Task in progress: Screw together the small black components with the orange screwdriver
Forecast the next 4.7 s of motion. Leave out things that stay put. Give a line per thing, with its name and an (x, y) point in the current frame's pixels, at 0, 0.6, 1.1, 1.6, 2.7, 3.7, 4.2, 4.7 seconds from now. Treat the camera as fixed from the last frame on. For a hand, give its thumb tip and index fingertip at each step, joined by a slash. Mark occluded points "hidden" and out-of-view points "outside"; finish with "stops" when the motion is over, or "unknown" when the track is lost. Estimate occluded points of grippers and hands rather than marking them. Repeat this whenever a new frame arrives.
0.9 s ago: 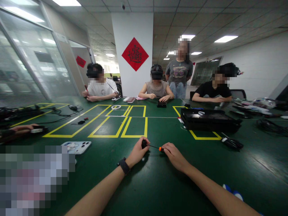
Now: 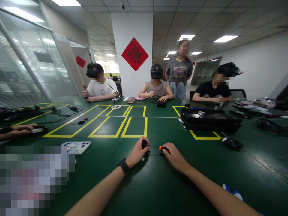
orange and black screwdriver: (162, 149) (164, 148) (163, 148) (164, 149) (165, 155) stops
small black component with white band: (144, 145) (144, 145) (144, 144) (150, 150) (166, 141) (170, 142) (187, 141) (225, 144)
left hand: (148, 147)/(149, 143) (149, 146)/(149, 143) (149, 143)/(149, 143) (150, 153)/(154, 149) (154, 157)/(149, 143) (150, 149)/(149, 151) (152, 148)/(153, 148) (152, 147)/(150, 147)
right hand: (164, 150)/(161, 149) (166, 150)/(163, 148) (166, 150)/(163, 147) (165, 152)/(164, 149) (168, 141)/(168, 141) (169, 142)/(166, 137) (186, 145)/(183, 140) (226, 146)/(223, 140)

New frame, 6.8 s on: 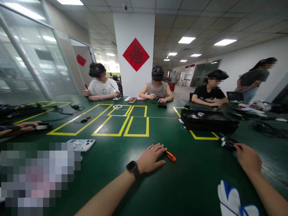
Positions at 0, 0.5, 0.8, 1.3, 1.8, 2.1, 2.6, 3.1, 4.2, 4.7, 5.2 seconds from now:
small black component with white band: (226, 146) (226, 146) (226, 146) (226, 146) (226, 146) (226, 146) (226, 146) (226, 146) (222, 142) (190, 147) (127, 135)
bunch of small black components: (229, 143) (229, 143) (229, 143) (229, 143) (229, 143) (229, 143) (229, 143) (229, 143) (227, 140) (192, 144) (129, 132)
right hand: (236, 147)/(235, 146) (233, 147)/(233, 147) (233, 148)/(232, 147) (232, 147)/(232, 147) (232, 147)/(232, 147) (232, 147)/(232, 147) (231, 147)/(232, 147) (234, 145)/(234, 144) (224, 140)/(230, 134) (187, 148)/(185, 139) (125, 138)/(126, 130)

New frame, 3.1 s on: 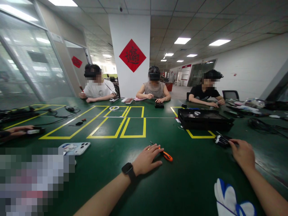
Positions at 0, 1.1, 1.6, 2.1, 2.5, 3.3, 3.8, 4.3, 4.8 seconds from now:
orange and black screwdriver: (165, 154) (165, 154) (165, 154) hidden hidden (165, 158) (161, 146) (158, 145) (161, 144)
small black component with white band: (220, 142) (217, 140) (187, 146) (123, 136) (114, 142) (121, 140) (139, 141) (143, 138) (144, 139)
bunch of small black components: (224, 140) (222, 138) (188, 143) (124, 133) (120, 134) stops
right hand: (229, 143)/(229, 141) (219, 138)/(225, 132) (184, 147)/(182, 138) (121, 139)/(122, 131) (112, 132)/(113, 124) (162, 150)/(160, 149) (161, 144)/(158, 144) (158, 145)/(158, 146) (162, 145)/(161, 142)

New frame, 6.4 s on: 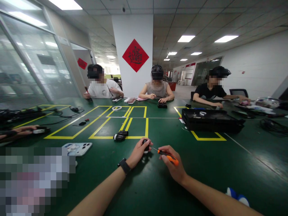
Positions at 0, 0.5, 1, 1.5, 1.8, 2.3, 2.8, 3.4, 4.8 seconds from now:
right hand: (163, 156)/(160, 151) (163, 156)/(160, 151) (164, 156)/(161, 152) (162, 159)/(160, 160) (163, 156)/(161, 153) (165, 156)/(163, 154) (162, 157)/(160, 154) (163, 156)/(161, 155) (163, 158)/(161, 158)

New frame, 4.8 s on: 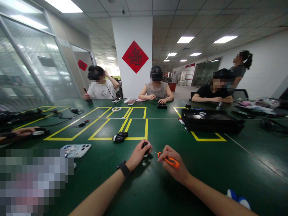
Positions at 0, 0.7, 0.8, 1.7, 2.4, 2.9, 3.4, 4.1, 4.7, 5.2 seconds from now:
orange and black screwdriver: (166, 158) (165, 157) (165, 157) (164, 157) (165, 157) (164, 160) (163, 157) (164, 149) stops
left hand: (150, 143)/(151, 145) (146, 140)/(151, 145) (146, 140)/(151, 145) (145, 140)/(150, 145) (145, 140)/(150, 145) (145, 140)/(150, 145) (145, 140)/(150, 145) (149, 143)/(148, 144) (150, 146)/(150, 145) (151, 147)/(150, 144)
right hand: (162, 160)/(159, 159) (163, 159)/(160, 158) (163, 159)/(160, 159) (162, 160)/(159, 157) (164, 158)/(161, 155) (161, 161)/(158, 158) (162, 159)/(159, 155) (165, 150)/(162, 147) (165, 150)/(161, 151) (165, 152)/(162, 148)

